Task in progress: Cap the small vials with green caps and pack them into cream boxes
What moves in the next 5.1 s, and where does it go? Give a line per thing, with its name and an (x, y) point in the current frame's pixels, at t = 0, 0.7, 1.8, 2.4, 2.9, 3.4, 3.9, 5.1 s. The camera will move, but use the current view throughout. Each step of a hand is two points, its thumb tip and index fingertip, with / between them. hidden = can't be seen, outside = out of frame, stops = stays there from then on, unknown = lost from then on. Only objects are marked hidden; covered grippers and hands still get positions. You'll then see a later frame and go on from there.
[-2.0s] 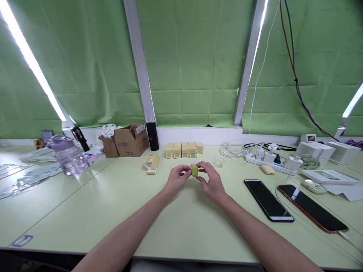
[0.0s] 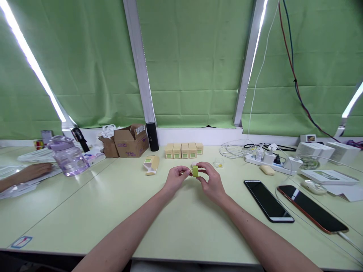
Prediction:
left hand: (193, 170)/(191, 173) (186, 167)/(186, 169) (191, 176)/(194, 165) (190, 175)/(194, 166) (190, 174)/(194, 165) (189, 174)/(193, 165) (191, 174)/(192, 163) (195, 179)/(197, 166)
right hand: (199, 176)/(195, 166) (200, 175)/(197, 165) (198, 177)/(191, 171) (199, 176)/(191, 171) (198, 175)/(191, 172) (198, 175)/(190, 173) (199, 174)/(195, 168) (200, 167)/(201, 176)

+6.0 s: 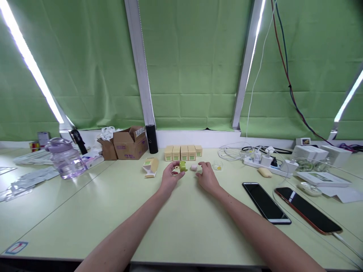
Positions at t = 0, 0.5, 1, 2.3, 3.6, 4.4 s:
green cap with loop: (183, 166) (182, 166) (184, 168) (186, 170) (190, 174) (191, 175)
left hand: (185, 172)/(181, 163) (186, 172)/(179, 163) (188, 175)/(181, 164) (189, 177)/(184, 166) (191, 181)/(190, 169) (192, 182)/(190, 171)
right hand: (200, 174)/(198, 165) (195, 167)/(195, 165) (201, 169)/(201, 171) (200, 171)/(201, 164) (196, 170)/(193, 173) (196, 172)/(194, 170)

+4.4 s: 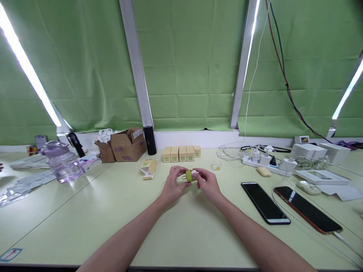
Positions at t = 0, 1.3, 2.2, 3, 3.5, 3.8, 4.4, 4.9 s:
left hand: (190, 183)/(188, 172) (190, 177)/(189, 164) (191, 175)/(192, 167) (192, 174)/(190, 166) (194, 176)/(192, 166) stops
right hand: (193, 172)/(191, 171) (194, 172)/(194, 174) (193, 180)/(188, 173) stops

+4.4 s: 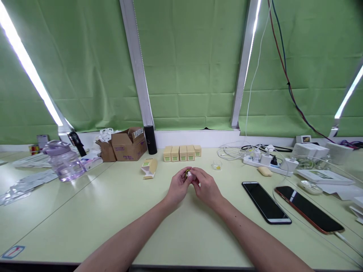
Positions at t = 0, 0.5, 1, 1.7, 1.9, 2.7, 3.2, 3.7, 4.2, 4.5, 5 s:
green cap with loop: (188, 174) (188, 174) (191, 172) (192, 170) (193, 169) (193, 175) (191, 172) (185, 167) (185, 167) (183, 165) (181, 166)
small white rounded insert: (190, 175) (190, 175) (191, 174) (195, 167) (196, 167) hidden hidden hidden hidden (186, 167) (185, 167)
small clear vial: (217, 165) (217, 165) (217, 165) (217, 165) (217, 165) (217, 165) (217, 165) (217, 165) (209, 170) (202, 165) (201, 167)
left hand: (194, 175)/(193, 168) (194, 175)/(193, 168) (193, 175)/(192, 167) (186, 170)/(185, 164) (184, 171)/(184, 162) (188, 177)/(194, 169) (191, 177)/(190, 167) (185, 171)/(184, 164) (185, 169)/(182, 165) (183, 166)/(181, 166) (181, 165)/(182, 166)
right hand: (194, 178)/(188, 172) (194, 178)/(188, 172) (195, 180)/(191, 167) (196, 173)/(197, 164) (196, 171)/(196, 165) (197, 168)/(194, 173) (200, 167)/(196, 175) (223, 169)/(222, 161) (212, 174)/(211, 171) (204, 167)/(207, 162) (206, 167)/(201, 163)

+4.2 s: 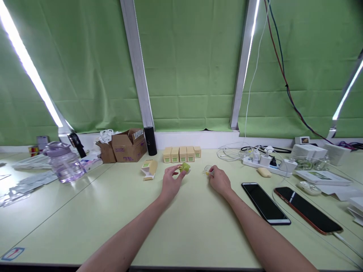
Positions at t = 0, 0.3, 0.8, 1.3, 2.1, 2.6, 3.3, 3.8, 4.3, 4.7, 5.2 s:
green cap with loop: (185, 168) (183, 166) (181, 167) (182, 167) (186, 170) (189, 172) (189, 174) (191, 175) (192, 174) (192, 173) (193, 171)
small clear vial: (209, 171) (202, 166) (200, 168) (197, 173) (193, 176) (192, 176) (191, 179) (191, 179) (192, 177) (192, 177) (194, 174)
left hand: (185, 170)/(182, 166) (183, 168)/(181, 167) (181, 166)/(181, 167) (181, 166)/(183, 168) (186, 170)/(187, 171) (189, 172)/(190, 172) (190, 174)/(189, 171) (190, 175)/(188, 170) (188, 173)/(187, 168) (190, 177)/(189, 170) (189, 175)/(187, 167)
right hand: (211, 175)/(211, 172) (204, 168)/(207, 163) (206, 168)/(201, 164) (199, 174)/(198, 165) (194, 177)/(194, 170) (194, 177)/(194, 171) (191, 182)/(193, 171) (190, 183)/(193, 170) (193, 178)/(195, 169) (193, 176)/(195, 170) (198, 172)/(196, 167)

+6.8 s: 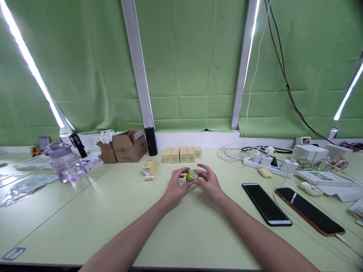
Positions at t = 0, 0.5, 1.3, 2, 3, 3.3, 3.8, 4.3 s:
small clear vial: (191, 178) (188, 179) (188, 184) (188, 185) (188, 185) (188, 185) (188, 185) hidden
open cream box: (150, 169) (150, 169) (150, 169) (151, 168) (173, 154) (194, 158) (198, 163) (191, 176)
left hand: (192, 182)/(189, 169) (187, 182)/(186, 170) (185, 186)/(186, 172) (157, 164)/(147, 158) (173, 163)/(173, 152) (191, 171)/(195, 163) (186, 172)/(183, 157) (183, 175)/(186, 169)
right hand: (193, 181)/(198, 165) (200, 175)/(202, 168) (200, 176)/(202, 170) (202, 175)/(203, 169) (199, 170)/(200, 166) (194, 171)/(195, 164) (197, 172)/(200, 163) (201, 178)/(196, 169)

